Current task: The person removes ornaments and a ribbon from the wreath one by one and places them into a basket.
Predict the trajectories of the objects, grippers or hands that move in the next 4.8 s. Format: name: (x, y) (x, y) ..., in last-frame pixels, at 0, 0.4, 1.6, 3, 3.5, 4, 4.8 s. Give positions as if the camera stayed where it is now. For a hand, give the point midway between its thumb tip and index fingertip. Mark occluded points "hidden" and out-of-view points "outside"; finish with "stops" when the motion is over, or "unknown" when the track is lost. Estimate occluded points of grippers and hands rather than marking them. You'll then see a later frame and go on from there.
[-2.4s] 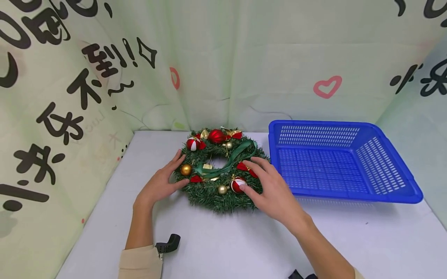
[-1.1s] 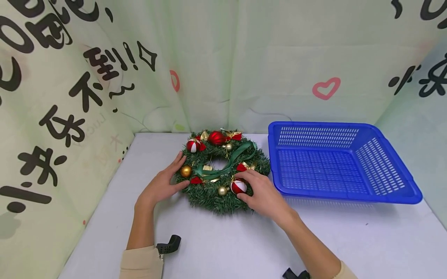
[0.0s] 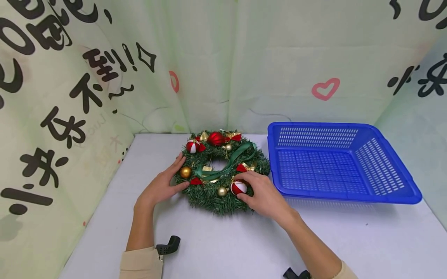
red and white ball ornament: (239, 188) (240, 186) (248, 177) (291, 162) (293, 167) (291, 171) (287, 179)
right hand: (241, 187) (243, 185) (251, 177) (292, 161) (292, 167) (292, 170) (290, 177)

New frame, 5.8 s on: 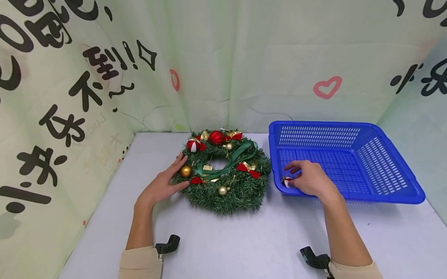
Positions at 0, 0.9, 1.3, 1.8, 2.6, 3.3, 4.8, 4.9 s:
right hand: (290, 176) (284, 161) (275, 163) (248, 172) (230, 181) (229, 186) (228, 192) (228, 192)

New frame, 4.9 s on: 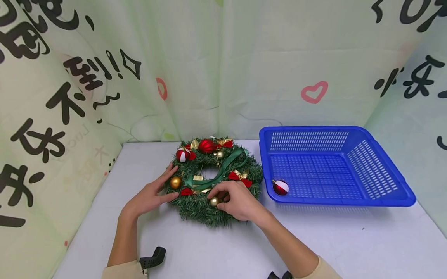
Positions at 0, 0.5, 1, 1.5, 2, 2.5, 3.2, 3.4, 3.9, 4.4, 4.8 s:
small pale gold ball ornament: (214, 201) (215, 201) (218, 198) (221, 194) (228, 186) (237, 176) (263, 160) (269, 158) (275, 164) (277, 168) (276, 177)
right hand: (219, 202) (220, 202) (223, 199) (226, 195) (233, 187) (242, 176) (267, 160) (272, 159) (279, 164) (279, 168) (279, 174)

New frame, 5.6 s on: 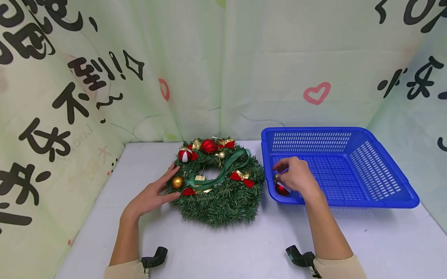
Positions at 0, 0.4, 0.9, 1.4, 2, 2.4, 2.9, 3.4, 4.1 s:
right hand: (280, 173) (280, 170) (277, 164) (273, 157) (254, 159) (233, 166) (212, 169) (205, 171) (192, 174)

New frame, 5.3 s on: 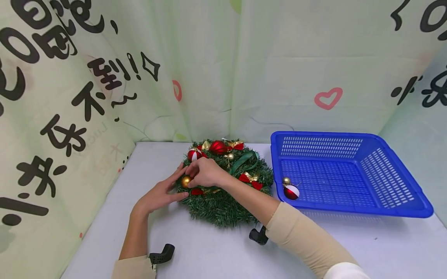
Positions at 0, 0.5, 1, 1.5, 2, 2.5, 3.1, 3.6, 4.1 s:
larger deep gold ball ornament: (186, 181) (186, 182) (188, 181) (188, 179) (191, 176) (197, 173) (204, 171) (214, 170) (227, 172)
right hand: (194, 180) (193, 181) (194, 180) (194, 178) (198, 176) (203, 174) (210, 172) (219, 171) (232, 173)

